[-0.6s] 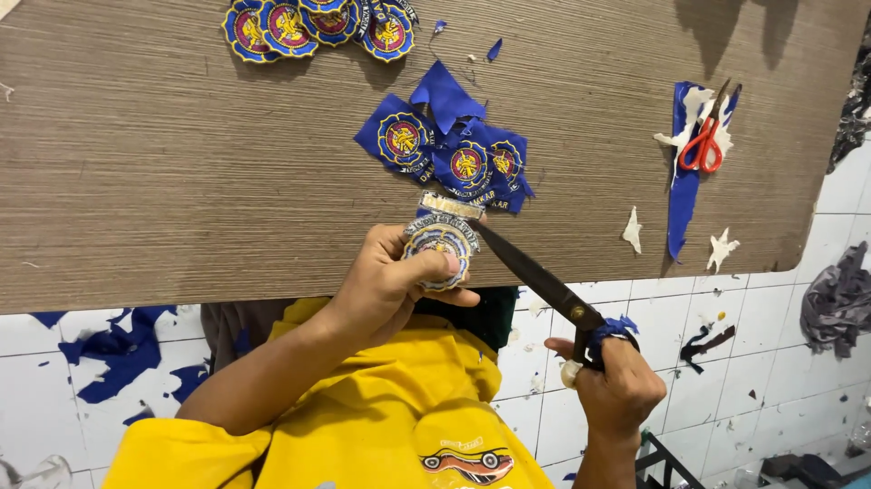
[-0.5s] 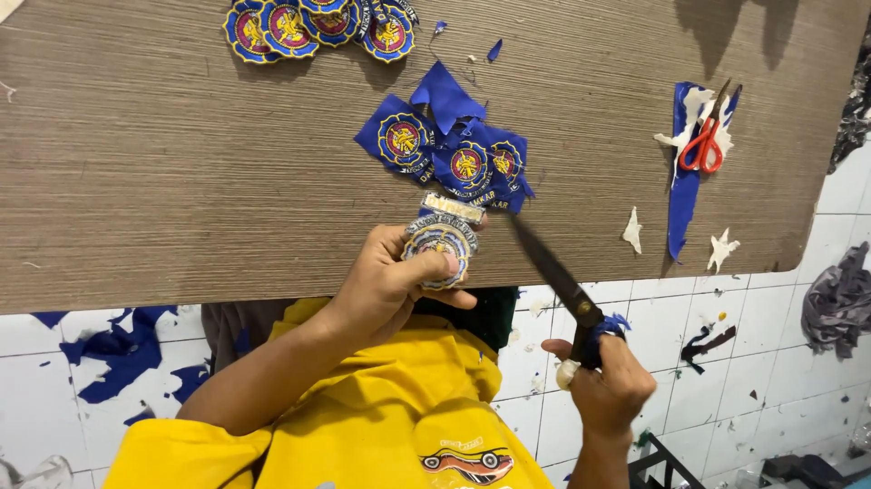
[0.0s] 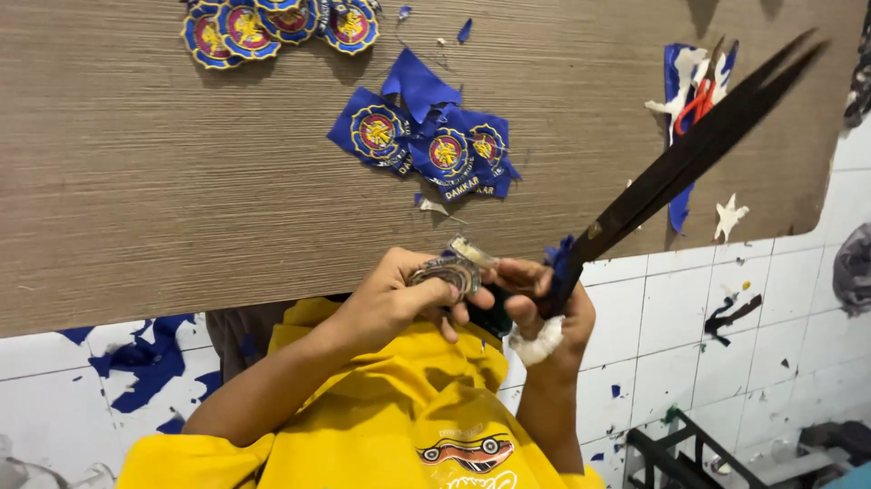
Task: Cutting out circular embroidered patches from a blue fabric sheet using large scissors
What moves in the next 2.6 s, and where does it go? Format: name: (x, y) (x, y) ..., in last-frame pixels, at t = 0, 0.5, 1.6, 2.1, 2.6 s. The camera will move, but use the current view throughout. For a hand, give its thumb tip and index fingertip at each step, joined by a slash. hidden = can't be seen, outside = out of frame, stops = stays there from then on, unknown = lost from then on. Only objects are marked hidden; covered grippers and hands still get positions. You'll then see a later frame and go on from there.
large black scissors: (653, 187) (607, 173) (535, 290) (574, 274) (522, 298)
round embroidered patch with white backing: (452, 270) (462, 301) (437, 258) (438, 255) (431, 260)
left hand: (468, 289)/(476, 300) (469, 320)/(477, 337) (441, 237)/(451, 220) (440, 234)/(452, 220) (438, 236)/(437, 222)
right hand: (509, 294)/(533, 290) (483, 275)/(516, 280) (526, 354)/(590, 373) (551, 339)/(577, 359) (514, 360)/(568, 368)

